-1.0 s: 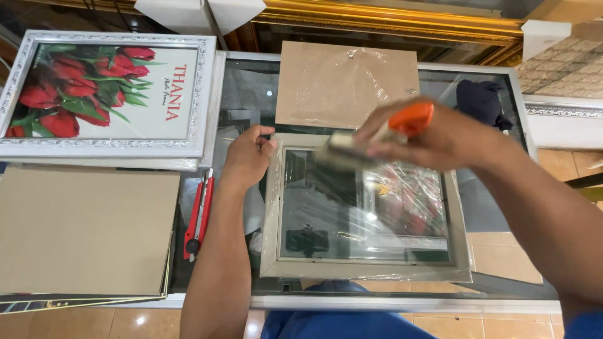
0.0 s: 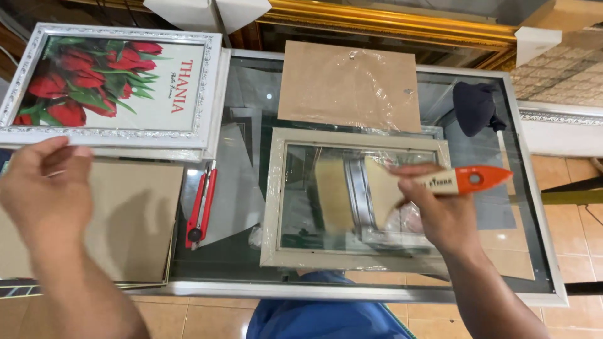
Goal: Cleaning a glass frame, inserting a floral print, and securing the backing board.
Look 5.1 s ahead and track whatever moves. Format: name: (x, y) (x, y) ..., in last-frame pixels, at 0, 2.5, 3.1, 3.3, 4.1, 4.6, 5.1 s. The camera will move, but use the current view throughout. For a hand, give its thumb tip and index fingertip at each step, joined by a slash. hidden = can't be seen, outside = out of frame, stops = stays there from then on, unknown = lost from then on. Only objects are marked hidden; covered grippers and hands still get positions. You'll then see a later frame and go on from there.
wide paintbrush with orange-tipped handle: (382, 191) (534, 182) stops
red tulip print sheet: (99, 221) (137, 225) (380, 268) (371, 227) (369, 198) stops
left hand: (85, 158)/(66, 145) (58, 241)/(64, 229) (284, 297)/(285, 298) (288, 232)/(279, 205) (330, 233)/(306, 184) (359, 200)/(339, 159) (319, 121)/(315, 113)
right hand: (399, 191)/(390, 181) (410, 227)/(413, 155) (467, 241)/(473, 234) (450, 238)/(445, 225) (414, 230)/(438, 201) (378, 196)/(393, 158) (410, 120)/(413, 108)

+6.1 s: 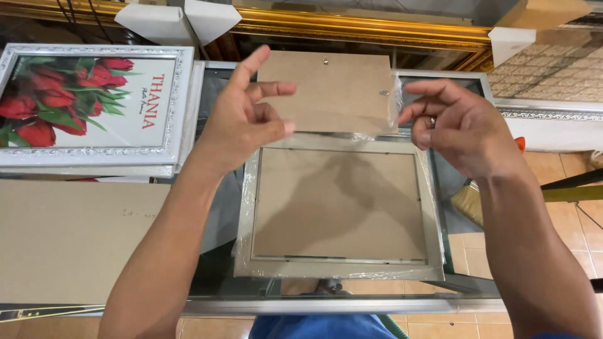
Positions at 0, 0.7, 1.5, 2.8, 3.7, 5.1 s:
brown backing board with hangers: (325, 92) (325, 92) (325, 92) hidden (334, 210) (339, 207)
clear plastic film: (349, 113) (331, 202) (339, 207) (336, 216) hidden hidden
left hand: (288, 129)/(267, 51) (295, 243)/(314, 241) (315, 283)/(305, 234) (356, 286)/(350, 252) (353, 285)/(346, 267) (312, 284)/(306, 263)
right hand: (423, 135)/(408, 91) (380, 207)/(348, 192) (388, 264)/(391, 221) unknown

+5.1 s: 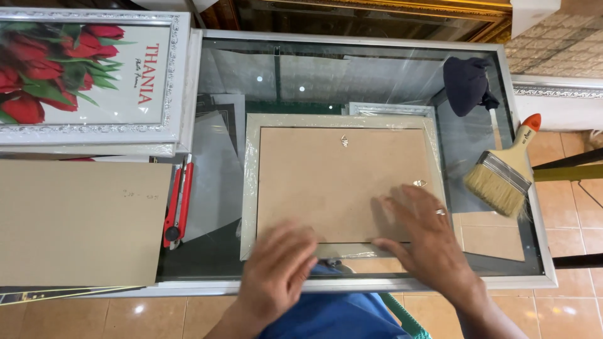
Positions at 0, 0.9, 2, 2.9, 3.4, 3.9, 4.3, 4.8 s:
left hand: (316, 261)/(310, 240) (298, 235)/(270, 196) (420, 198)/(435, 171) (414, 184)/(416, 167) (413, 184)/(418, 161) (414, 186)/(413, 167) (420, 198)/(422, 152) (319, 232)/(319, 210)
right hand: (375, 243)/(386, 199) (381, 249)/(413, 189) (433, 199)/(433, 175) (421, 181)/(426, 176) (423, 181)/(426, 178) (422, 180)/(424, 178) (422, 181)/(426, 180) (394, 243)/(392, 235)

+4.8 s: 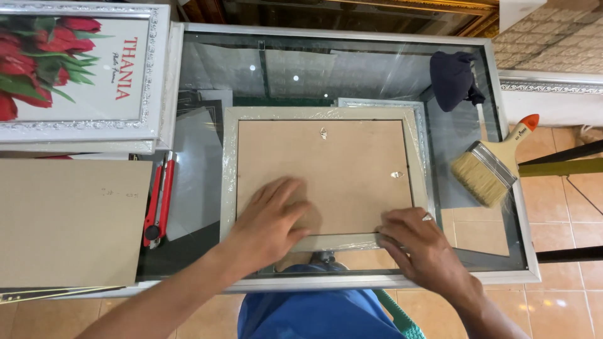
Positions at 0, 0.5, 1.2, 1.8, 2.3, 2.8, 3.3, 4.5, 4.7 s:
white ornate picture frame: (324, 177) (324, 177) (324, 177) (324, 177) (324, 177) (324, 177) (328, 181) (335, 230) (330, 228)
left hand: (308, 230)/(309, 207) (275, 237)/(281, 235) (238, 176)/(234, 180) (242, 156)/(242, 162) (278, 113)/(279, 118) (257, 130)/(254, 132) (240, 174)/(239, 177) (213, 198)/(200, 217) (210, 194)/(197, 216)
right hand: (384, 241)/(382, 232) (385, 235)/(384, 231) (415, 170)/(421, 174) (404, 154)/(407, 163) (384, 119)/(382, 118) (399, 138)/(401, 139) (412, 171)/(416, 179) (459, 200)/(462, 212) (447, 199)/(461, 211)

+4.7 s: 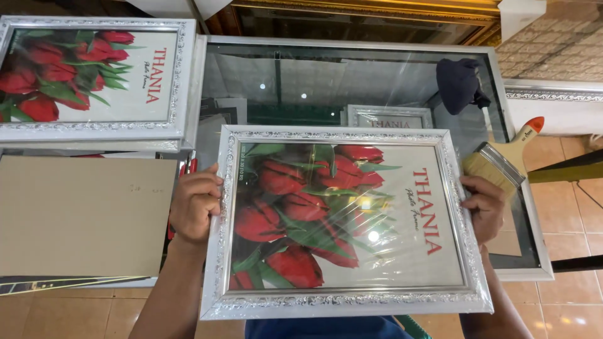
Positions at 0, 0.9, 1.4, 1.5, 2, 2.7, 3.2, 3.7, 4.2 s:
white ornate picture frame: (344, 218) (344, 221) (341, 190) (342, 193) (277, 166) (65, 59) (86, 70) (100, 74) (100, 74)
brown backing board with hangers: hidden hidden (341, 190) (342, 193) (277, 166) (65, 59) (86, 70) (100, 74) (100, 74)
plastic-wrapped white frame with tulip print: hidden hidden hidden hidden (404, 169) (404, 169) (404, 169) (399, 158) (396, 138)
left hand: (228, 189)/(216, 209) (229, 192)/(213, 202) (212, 210)/(206, 172) (154, 243)/(197, 188) (263, 253)/(252, 288) (62, 112)/(73, 118) (85, 115)/(102, 143) (304, 115)/(277, 95) (306, 116)/(280, 93)
right hand: (454, 193)/(468, 204) (448, 193)/(461, 191) (461, 207)/(446, 208) (465, 214)/(448, 218) (405, 219)/(382, 204) (420, 265)/(411, 262) (415, 229)/(407, 227) (408, 227)/(405, 223) (423, 209)/(422, 199)

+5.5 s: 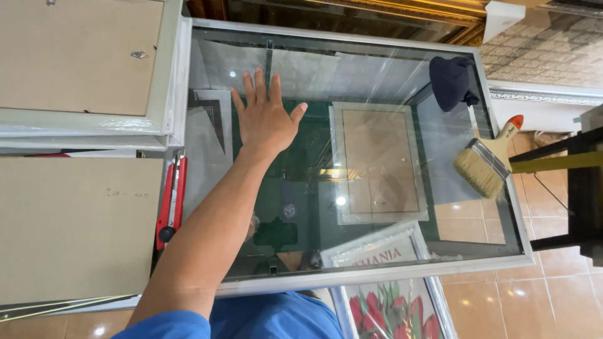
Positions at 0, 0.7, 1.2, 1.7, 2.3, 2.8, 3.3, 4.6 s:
plastic-wrapped white frame with tulip print: hidden hidden (443, 200) (366, 190) (365, 175) (390, 161) (422, 154) (333, 179)
red utility knife: (171, 202) (171, 202) (171, 202) (171, 202) (171, 202) (171, 202) (179, 176) (290, 136)
left hand: (303, 102)/(274, 79) (317, 107)/(293, 84) (279, 205)/(293, 184) (203, 193)/(225, 147) (210, 184)/(229, 157) (231, 157)/(214, 128) (168, 196)/(142, 182) (229, 119)/(224, 108)

